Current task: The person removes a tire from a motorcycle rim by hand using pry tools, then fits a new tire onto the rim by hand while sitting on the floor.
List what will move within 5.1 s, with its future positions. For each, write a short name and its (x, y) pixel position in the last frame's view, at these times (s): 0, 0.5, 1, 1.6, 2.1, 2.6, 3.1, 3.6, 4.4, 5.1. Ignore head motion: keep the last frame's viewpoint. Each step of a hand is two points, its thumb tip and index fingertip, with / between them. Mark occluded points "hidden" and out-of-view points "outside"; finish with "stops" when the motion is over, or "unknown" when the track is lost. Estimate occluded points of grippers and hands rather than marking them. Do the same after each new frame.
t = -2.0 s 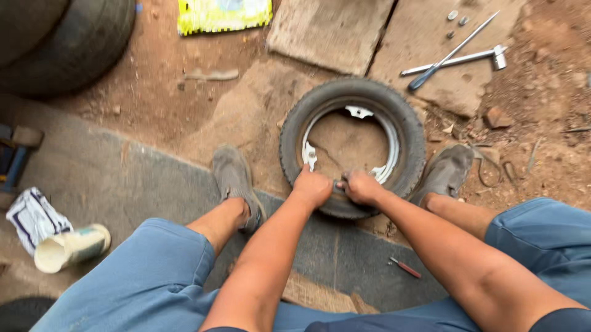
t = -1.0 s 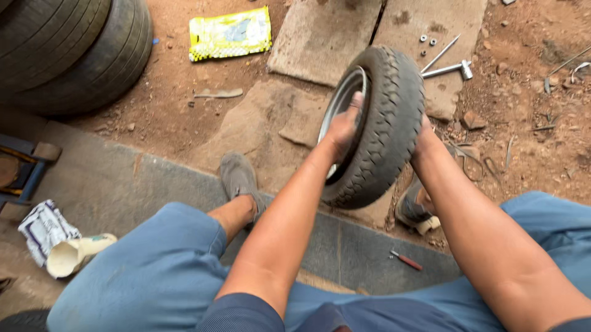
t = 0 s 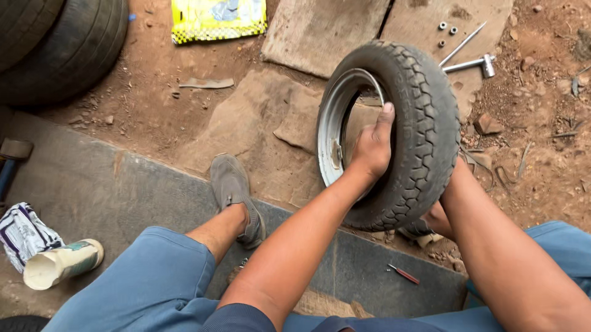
black tire with silver rim: (388, 136) (384, 127) (388, 131) (394, 148) (386, 152) (397, 132) (401, 135) (395, 136) (403, 137) (399, 126)
left hand: (386, 106)/(392, 135) (375, 105)/(398, 123) (375, 111)/(394, 120) (379, 84)/(406, 107) (376, 99)/(406, 124) (392, 90)/(407, 123) (392, 86)/(397, 112) (392, 103)/(406, 138) (400, 90)/(400, 117) (399, 90)/(404, 122)

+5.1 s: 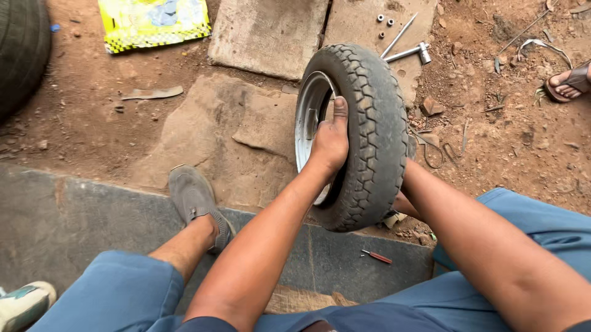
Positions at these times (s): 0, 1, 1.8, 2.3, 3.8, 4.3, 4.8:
black tire with silver rim: (352, 137) (342, 140) (352, 139) (334, 154) (316, 163) (327, 162) (349, 165)
left hand: (346, 105)/(357, 132) (326, 107)/(339, 139) (336, 108)/(348, 131) (316, 125)/(327, 150) (296, 149)/(306, 161) (301, 144)/(324, 150) (345, 127)/(373, 145)

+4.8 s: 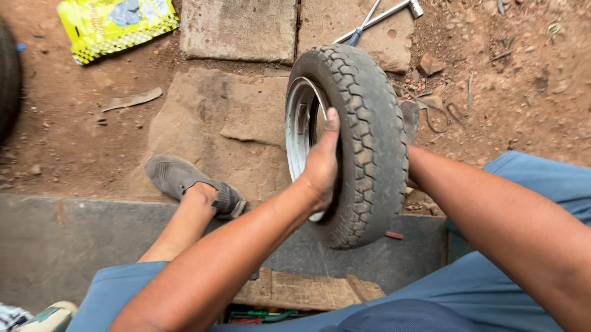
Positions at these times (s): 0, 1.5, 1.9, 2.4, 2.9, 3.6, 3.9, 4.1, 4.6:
black tire with silver rim: (347, 146) (346, 132) (343, 134) (333, 144) (321, 152) (332, 162) (316, 154) (322, 176) (324, 140)
black rubber inner tube: hidden hidden hidden hidden (355, 160) (354, 165) (354, 168) (359, 184) (383, 141)
left hand: (330, 110)/(369, 122) (317, 112)/(356, 114) (335, 126)/(361, 135) (299, 134)/(330, 136) (273, 112)/(330, 111) (284, 128)/(313, 137) (269, 129)/(297, 140) (288, 137)/(312, 145) (294, 125)/(322, 124)
right hand: (356, 120)/(340, 135) (367, 96)/(348, 102) (367, 109)/(354, 119) (338, 98)/(334, 104) (324, 94)/(320, 103) (311, 69)/(317, 81) (331, 120)/(330, 125) (337, 128)/(329, 134) (336, 117)/(322, 119)

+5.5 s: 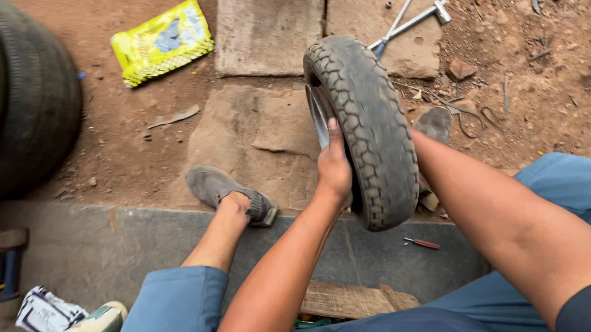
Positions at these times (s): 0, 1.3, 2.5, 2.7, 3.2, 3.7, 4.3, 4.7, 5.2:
black tire with silver rim: (363, 133) (371, 124) (329, 129) (329, 105) (369, 113) (379, 95) (363, 99) (370, 111) (359, 103)
black rubber inner tube: hidden hidden (365, 140) (388, 107) (428, 151) (455, 103) (437, 74) (441, 92) (437, 85)
left hand: (332, 129)/(362, 135) (378, 97)/(319, 98) (341, 91)/(279, 77) (292, 46)/(278, 59) (329, 88)/(360, 83) (362, 96)/(383, 110) (335, 103)/(352, 96) (300, 54)/(326, 62) (306, 73)/(344, 76)
right hand: (365, 118)/(358, 128) (378, 98)/(375, 108) (368, 144)/(366, 118) (372, 171)/(372, 133) (395, 85)/(379, 96) (427, 113)/(393, 102) (423, 99)/(409, 88) (428, 144)/(422, 115) (405, 183)/(409, 141)

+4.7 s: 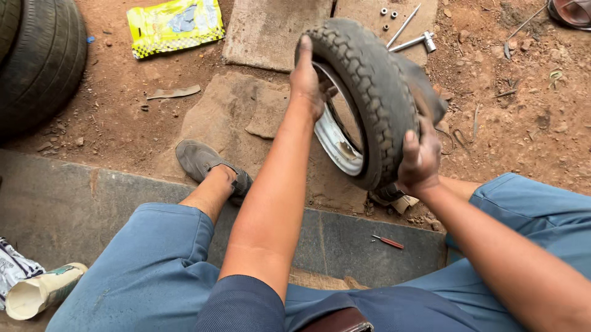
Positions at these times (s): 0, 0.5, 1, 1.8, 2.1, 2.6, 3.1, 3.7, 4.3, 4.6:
black tire with silver rim: (360, 103) (352, 91) (341, 109) (368, 128) (372, 139) (381, 131) (384, 158) (354, 96) (378, 108) (371, 108)
black rubber inner tube: (425, 90) (422, 83) (390, 125) hidden hidden hidden (357, 135) (398, 81) hidden hidden
left hand: (304, 41)/(326, 57) (308, 52)/(342, 67) (308, 119)/(334, 129) (349, 81)/(376, 99) (342, 84)/(376, 100) (345, 85)/(368, 89) (363, 112)/(385, 144) (329, 95)/(357, 86) (359, 76)/(373, 99) (357, 89)/(374, 111)
right hand: (408, 134)/(406, 113) (383, 169)/(391, 135) (394, 106)/(389, 104) (378, 129)/(368, 137) (380, 123)/(373, 131) (399, 112)/(393, 122) (406, 86)/(403, 98) (403, 66)/(411, 72) (392, 92)/(374, 89) (391, 90)/(373, 90)

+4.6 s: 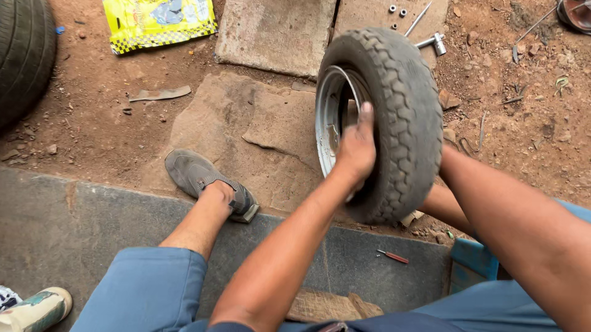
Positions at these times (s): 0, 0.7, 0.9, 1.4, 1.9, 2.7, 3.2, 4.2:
black tire with silver rim: (379, 125) (369, 113) (366, 115) (383, 141) (382, 131) (391, 175) (386, 153) (344, 161)
black rubber inner tube: hidden hidden hidden (352, 136) (352, 126) (358, 148) (353, 137) (390, 149)
left hand: (369, 107)/(382, 129) (341, 95)/(371, 111) (337, 92)/(365, 102) (365, 127)/(381, 161) (375, 123)/(392, 138) (377, 131)/(401, 144) (370, 120)/(404, 139) (314, 125)/(339, 133)
right hand: (400, 106)/(380, 104) (392, 99)/(378, 95) (380, 100)/(364, 97) (374, 80)/(360, 78) (391, 97)/(378, 93) (414, 143)/(397, 138) (409, 118)/(389, 117) (392, 115)/(378, 103)

